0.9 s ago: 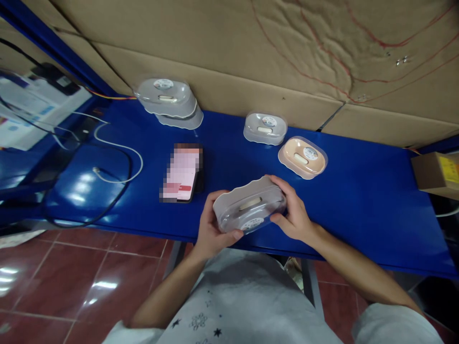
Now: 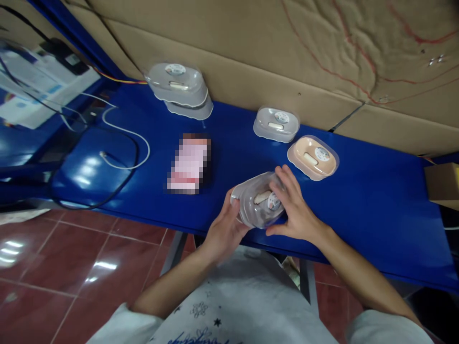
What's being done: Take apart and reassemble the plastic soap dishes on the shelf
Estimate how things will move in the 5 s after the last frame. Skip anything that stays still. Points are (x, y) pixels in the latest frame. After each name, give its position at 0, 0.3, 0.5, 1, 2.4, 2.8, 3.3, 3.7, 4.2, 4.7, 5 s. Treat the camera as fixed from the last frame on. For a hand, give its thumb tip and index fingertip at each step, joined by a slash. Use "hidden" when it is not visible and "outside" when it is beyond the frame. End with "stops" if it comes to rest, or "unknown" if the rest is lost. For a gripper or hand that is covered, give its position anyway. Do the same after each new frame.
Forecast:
clear soap dish lid with sticker: (263, 202) (265, 203) (265, 201) (261, 202) (242, 140) stops
grey slotted soap dish tray: (258, 200) (260, 200) (261, 200) (259, 201) (242, 145) stops
clear soap dish lid with sticker: (314, 156) (314, 156) (314, 156) (314, 156) (270, 204) (285, 175) (288, 158) stops
peach slotted soap dish tray: (312, 159) (312, 159) (312, 159) (312, 159) (267, 208) (262, 224) (256, 215) (270, 188) (273, 187) (273, 179) (256, 201)
cream soap dish base: hidden hidden hidden hidden hidden (261, 223) (251, 221) (247, 231) (239, 218) (223, 205) (230, 202)
left hand: (239, 196)/(248, 186) (237, 194)/(248, 190) (237, 193)/(250, 189) (236, 192)/(248, 188) (265, 229)/(251, 191) (256, 245)/(256, 200) (256, 241)/(238, 189) (237, 253)/(241, 214) (213, 221)/(229, 191) (178, 205)/(216, 186) (210, 194)/(254, 187)
right hand: (263, 237)/(270, 184) (259, 235)/(261, 195) (259, 232)/(262, 189) (256, 230)/(257, 189) (273, 229)/(266, 195) (284, 190)/(285, 171) (262, 241)/(247, 210) (270, 208)/(261, 190) (253, 254)/(239, 232) (275, 197)/(266, 188) (263, 225)/(257, 218)

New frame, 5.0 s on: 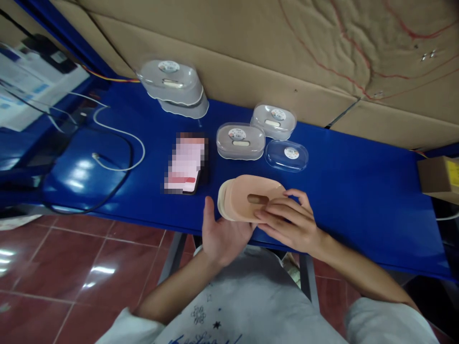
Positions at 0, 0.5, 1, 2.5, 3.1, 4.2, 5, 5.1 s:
clear soap dish lid with sticker: (241, 139) (241, 139) (241, 139) (241, 139) (241, 139) (258, 200) (263, 149) (263, 149)
grey slotted soap dish tray: (241, 143) (241, 143) (241, 143) (241, 143) (241, 143) (259, 204) (249, 208) (249, 208)
clear soap dish lid with sticker: (287, 155) (284, 154) (276, 169) (258, 196) (310, 148) stops
peach slotted soap dish tray: (255, 199) (249, 195) (240, 198) (255, 189) (308, 152) stops
cream soap dish base: (229, 201) (249, 196) (241, 199) hidden hidden hidden hidden hidden
left hand: (208, 194)/(253, 185) (210, 194)/(245, 180) (206, 192)/(234, 181) (254, 221)/(234, 181) (251, 207)/(247, 185) (261, 225)/(253, 184) (251, 230)/(238, 196) (252, 230)/(242, 196)
right hand: (263, 223)/(258, 215) (288, 179)/(288, 152) (285, 182)/(284, 165) (276, 202)/(277, 162) (322, 149)/(324, 144) (264, 220)/(256, 193) (262, 236)/(252, 194) (257, 234)/(246, 205)

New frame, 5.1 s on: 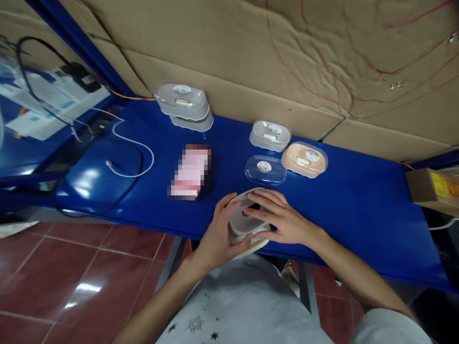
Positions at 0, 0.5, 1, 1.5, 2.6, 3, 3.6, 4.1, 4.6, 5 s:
clear soap dish lid with sticker: (265, 169) (265, 169) (265, 169) (265, 169) (265, 169) (254, 151) (250, 177) (251, 175) (246, 176) (245, 178)
grey slotted soap dish tray: (248, 213) (262, 186) (262, 187) (260, 186) (243, 187) (239, 187) (248, 178) (250, 176) (244, 176) (244, 177)
cream soap dish base: (251, 243) (251, 233) (248, 226) (243, 229) (246, 193) (242, 193) hidden hidden hidden hidden
left hand: (251, 235)/(241, 201) (232, 251)/(242, 239) (220, 234)/(211, 213) (224, 224)/(229, 211) (222, 184)/(237, 183) (219, 188)/(230, 185) (229, 179)/(241, 178) (231, 176)/(243, 176) (228, 175)/(238, 175) (229, 177)/(238, 177)
right hand: (255, 238)/(245, 210) (263, 202)/(259, 184) (248, 244)/(249, 241) (266, 203)/(260, 193) (252, 214)/(239, 205) (262, 183)/(258, 157) (264, 202)/(251, 190) (263, 208)/(257, 183) (265, 208)/(256, 190) (264, 207)/(255, 201)

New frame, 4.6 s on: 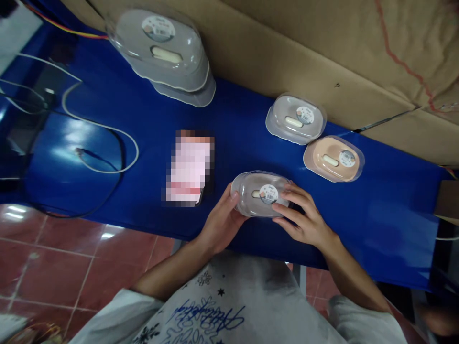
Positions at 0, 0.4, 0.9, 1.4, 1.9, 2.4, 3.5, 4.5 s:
clear soap dish lid with sticker: (263, 194) (262, 197) (273, 202) (317, 184) (330, 178) (348, 179) stops
grey slotted soap dish tray: (260, 195) (260, 197) (272, 203) (315, 186) (328, 180) (346, 183) stops
clear soap dish lid with sticker: (298, 118) (298, 118) (298, 118) (298, 118) (298, 118) (299, 118) (295, 155) (295, 155)
grey slotted soap dish tray: (295, 122) (295, 122) (295, 122) (295, 122) (295, 122) (294, 123) (271, 217) (278, 179)
cream soap dish base: hidden hidden hidden hidden hidden hidden (271, 219) (258, 234)
left hand: (239, 188)/(249, 181) (241, 196)/(249, 185) (261, 219)/(248, 182) (261, 220)/(267, 196) (259, 220)/(266, 202) (259, 219)/(268, 204) (255, 233)/(259, 216) (244, 249)/(252, 215)
right hand: (277, 219)/(273, 208) (276, 218)/(269, 217) (276, 222)/(274, 210) (312, 201)/(326, 181) (308, 188)/(322, 164) (293, 161)/(309, 125) (272, 213)/(269, 185) (276, 199)/(272, 182)

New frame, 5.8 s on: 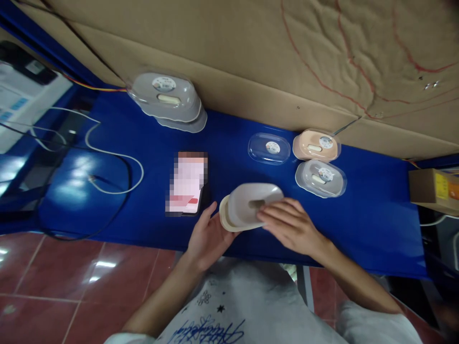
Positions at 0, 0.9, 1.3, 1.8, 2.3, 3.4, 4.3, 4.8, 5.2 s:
clear soap dish lid with sticker: (322, 177) (322, 177) (322, 177) (322, 177) (322, 177) (322, 177) (313, 179) (275, 180) (283, 169)
grey slotted soap dish tray: (321, 180) (321, 180) (321, 180) (321, 180) (321, 180) (321, 180) (312, 183) (258, 228) (257, 224)
clear soap dish lid with sticker: (269, 148) (264, 156) (249, 196) (251, 213) (257, 212) (251, 205) (238, 144) stops
grey slotted soap dish tray: (256, 204) (245, 213) (247, 211) (250, 215) (255, 212) (251, 207) (237, 147) stops
cream soap dish base: (231, 215) (244, 213) (245, 210) hidden hidden hidden hidden hidden hidden
left hand: (219, 201)/(237, 203) (224, 206)/(235, 204) (224, 200)/(236, 200) (226, 200)/(241, 201) (233, 200)/(245, 199) (229, 198)/(241, 192) (256, 223)/(259, 203) (256, 239)/(254, 205) (258, 247)/(253, 200)
right hand: (267, 223)/(253, 213) (263, 177)/(264, 153) (264, 217)/(252, 195) (268, 231)/(257, 229) (259, 234)/(257, 223) (251, 226)/(245, 210) (309, 201)/(317, 174) (274, 196)/(272, 176) (259, 251)/(251, 224)

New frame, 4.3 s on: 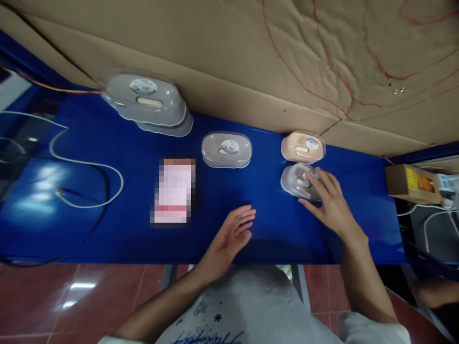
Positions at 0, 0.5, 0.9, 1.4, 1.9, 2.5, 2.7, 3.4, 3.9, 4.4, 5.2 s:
clear soap dish lid with sticker: (303, 181) (266, 183) (273, 173) (273, 173) (273, 173) (273, 173) (273, 173) (270, 167) (245, 205) (242, 213) (238, 206)
grey slotted soap dish tray: (302, 183) (252, 233) (251, 228) (256, 209) (255, 200) (246, 214) (240, 216) (242, 214) (245, 208) (242, 210) (238, 202)
cream soap dish base: hidden (251, 233) (249, 235) (247, 238) (242, 238) (222, 220) (238, 218) (242, 213) hidden hidden hidden
left hand: (249, 228)/(251, 207) (250, 244)/(247, 209) (253, 252)/(246, 204) (250, 251)/(232, 210) (229, 260)/(230, 254) (230, 237)/(225, 229) (236, 241)/(212, 205) (222, 215)/(225, 202) (226, 205)/(235, 196) (239, 223)/(234, 198) (244, 232)/(221, 209)
right hand: (300, 201)/(306, 175) (266, 199)/(263, 179) (254, 256)/(244, 229) (261, 232)/(251, 212) (260, 227)/(251, 206) (256, 238)/(244, 234) (256, 235)/(237, 232) (268, 181)/(271, 155) (256, 226)/(247, 202) (255, 228)/(249, 201) (242, 220)/(243, 182)

